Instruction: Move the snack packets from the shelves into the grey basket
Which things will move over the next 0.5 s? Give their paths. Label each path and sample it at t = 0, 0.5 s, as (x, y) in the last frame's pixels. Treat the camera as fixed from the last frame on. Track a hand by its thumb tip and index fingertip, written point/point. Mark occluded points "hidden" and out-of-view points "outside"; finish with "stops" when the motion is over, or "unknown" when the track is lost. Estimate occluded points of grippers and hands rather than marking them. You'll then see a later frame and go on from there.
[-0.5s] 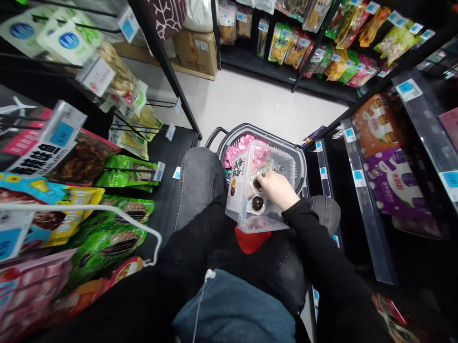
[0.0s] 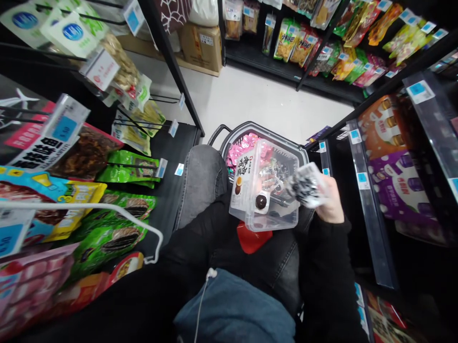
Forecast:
small packet with dark round snack: (307, 186) (330, 177)
right hand: (302, 187)/(296, 177) (335, 178)/(321, 179)

